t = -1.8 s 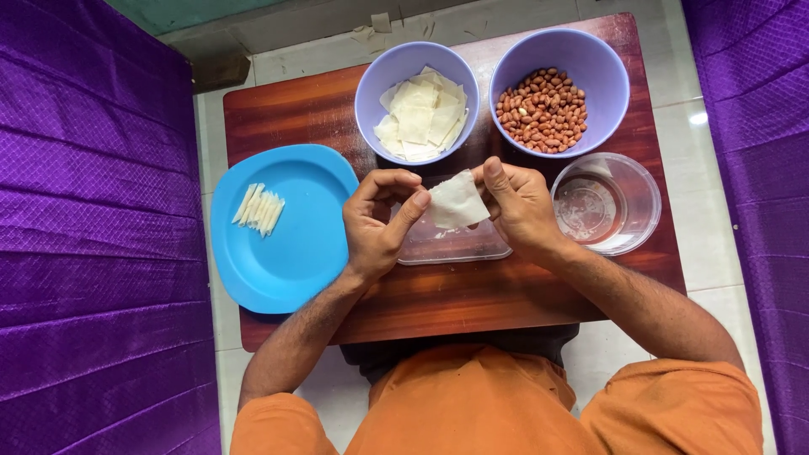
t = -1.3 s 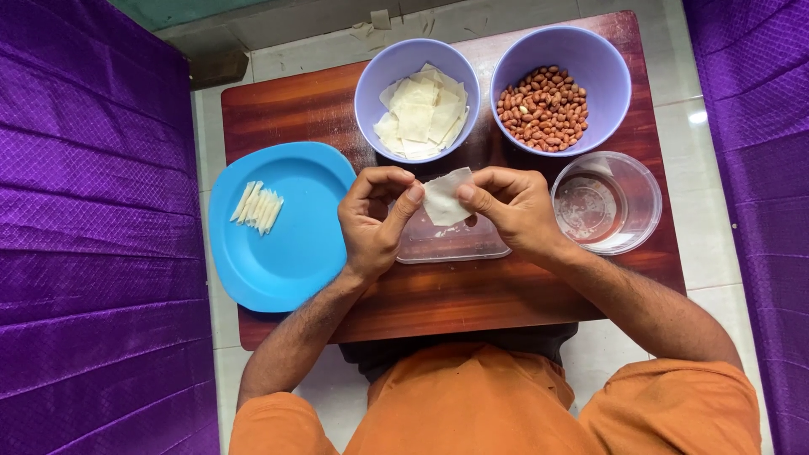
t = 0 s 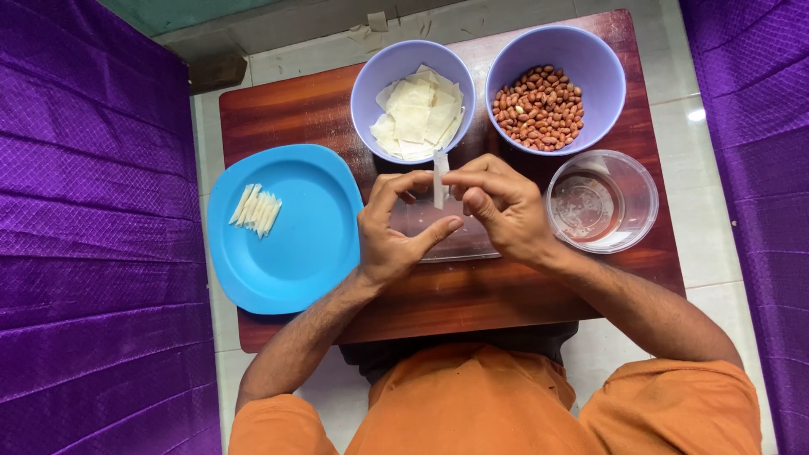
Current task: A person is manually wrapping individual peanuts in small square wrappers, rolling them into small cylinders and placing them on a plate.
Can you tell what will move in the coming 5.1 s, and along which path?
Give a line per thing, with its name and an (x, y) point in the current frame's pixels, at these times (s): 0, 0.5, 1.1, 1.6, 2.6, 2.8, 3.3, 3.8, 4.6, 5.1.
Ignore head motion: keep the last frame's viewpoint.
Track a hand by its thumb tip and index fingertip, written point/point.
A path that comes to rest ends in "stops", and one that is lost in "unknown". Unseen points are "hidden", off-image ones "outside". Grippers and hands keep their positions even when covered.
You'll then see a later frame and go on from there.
small square white pastry wrapper: (440, 178) (427, 181) (437, 186) (441, 193) (441, 185) (441, 190) (438, 196) stops
left hand: (458, 219)/(428, 175) (432, 196)/(431, 190) (434, 196)/(435, 196) (429, 196)/(423, 186) (429, 204)/(420, 174) (434, 207)/(427, 174) (425, 200)/(387, 150) (437, 210)/(396, 159) (444, 212)/(427, 178) (423, 201)/(403, 177)
right hand: (465, 189)/(444, 174) (450, 203)/(446, 179) (456, 192)/(455, 186) (458, 191)/(457, 178) (455, 211)/(444, 188) (454, 212)/(443, 186) (457, 202)/(463, 167) (449, 208)/(454, 164) (444, 204)/(455, 164) (452, 200)/(459, 161)

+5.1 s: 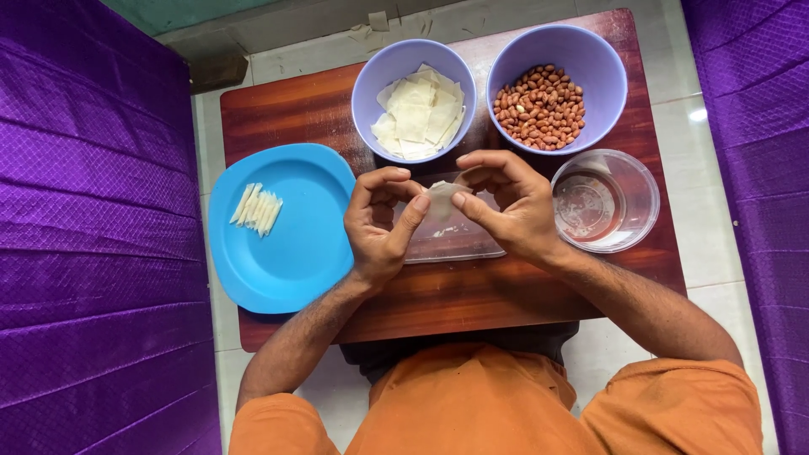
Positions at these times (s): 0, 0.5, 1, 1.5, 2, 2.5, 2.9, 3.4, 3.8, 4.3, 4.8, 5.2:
small square white pastry wrapper: (442, 198) (448, 197) (442, 205) (453, 198) (448, 193) (430, 200) (440, 220) (447, 226) (449, 223) (443, 213) (447, 217) (442, 224)
left hand: (425, 199)/(406, 175) (442, 209)/(436, 196) (426, 200)/(425, 200) (438, 206)/(432, 196) (428, 199)/(424, 194) (426, 205)/(404, 173) (448, 225)/(422, 175) (450, 239)/(439, 181) (447, 228)/(454, 186) (444, 210)/(436, 211) (475, 211)/(465, 215) (508, 82)/(515, 68)
right hand: (454, 199)/(461, 160) (446, 205)/(457, 157) (444, 212)/(453, 166) (443, 209)/(452, 167) (455, 193)/(465, 157) (440, 216)/(442, 162) (448, 242)/(434, 207) (461, 236)/(457, 231) (466, 235)/(459, 207) (458, 221)/(454, 206) (548, 133)/(536, 117) (530, 118)/(525, 106)

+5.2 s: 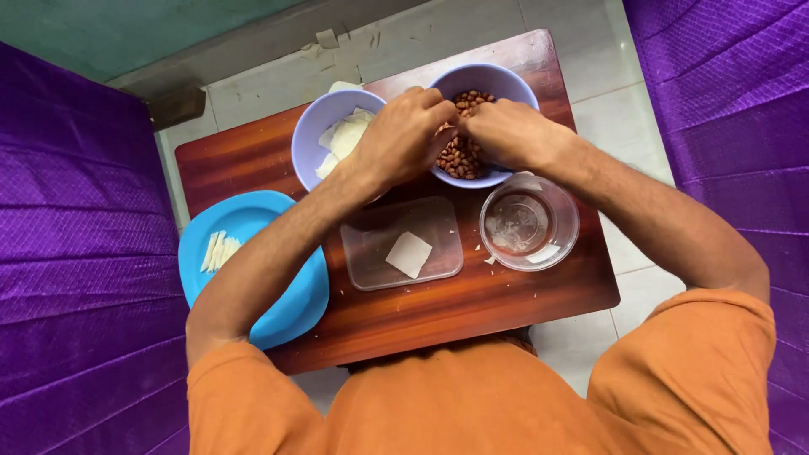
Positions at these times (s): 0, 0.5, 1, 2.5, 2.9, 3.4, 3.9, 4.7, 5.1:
small square white pastry wrapper: (408, 254) (408, 254) (408, 254) (408, 254) (408, 254) (408, 254) (408, 254) (406, 231) (405, 228)
reddish-brown peanut: hidden hidden hidden hidden hidden (432, 183) (414, 263) hidden hidden
left hand: (448, 132)/(450, 122) (450, 148)/(451, 141) (443, 127)/(445, 114) (460, 133)/(455, 127) (453, 135)/(455, 124) (434, 185)/(433, 172) (410, 277)/(408, 274) (400, 245)/(397, 242) (401, 249)/(399, 248)
right hand: (483, 148)/(477, 137) (488, 118)/(485, 114) (498, 141)/(492, 134) (492, 139)/(498, 138) (491, 132)/(493, 134) (440, 190)/(437, 186) (422, 267)/(418, 262) (417, 248)/(417, 246) (416, 244)/(415, 244)

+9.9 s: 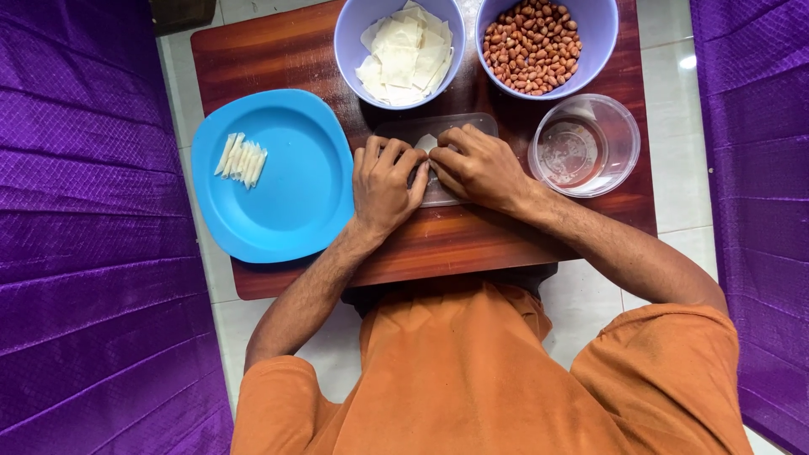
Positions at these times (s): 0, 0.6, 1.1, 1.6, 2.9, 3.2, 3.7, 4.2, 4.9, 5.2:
small square white pastry wrapper: (426, 147) (425, 146) (426, 147) (426, 149) (432, 161) (440, 166) (432, 163) (417, 158) stops
left hand: (421, 162)/(422, 159) (421, 159)/(421, 158) (421, 158)/(422, 155) (420, 155)/(421, 152) (427, 161)/(427, 157) (436, 178)/(448, 165) (420, 162)/(401, 139) (424, 153)/(412, 126) (426, 160)/(416, 133) (431, 161)/(421, 137)
right hand: (436, 157)/(436, 154) (436, 156)/(434, 152) (436, 153)/(433, 147) (434, 153)/(432, 148) (439, 160)/(442, 157) (442, 176)/(445, 171) (433, 171)/(427, 140) (439, 154)/(435, 152) stops

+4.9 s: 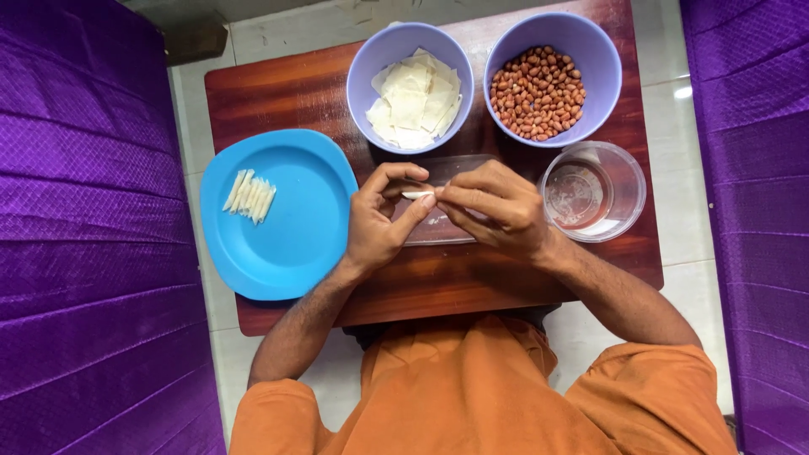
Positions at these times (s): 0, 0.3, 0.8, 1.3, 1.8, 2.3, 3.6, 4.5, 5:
small square white pastry wrapper: (423, 195) (427, 196) (430, 198) (426, 199) (405, 184) (415, 190) (418, 194) (422, 195) (428, 197)
left hand: (433, 200)/(424, 174) (437, 200)/(428, 177) (444, 213)/(433, 184) (430, 204)/(418, 190) (408, 187)/(390, 170) (419, 195)/(398, 172) (426, 200)/(402, 178) (428, 201)/(401, 174) (435, 204)/(409, 181)
right hand: (444, 195)/(442, 196) (442, 194)/(440, 195) (446, 196)/(444, 195) (442, 204)/(440, 197) (447, 197)/(449, 181) (446, 194)/(450, 196) (441, 198)/(453, 193) (456, 199)/(459, 185) (442, 207)/(439, 185)

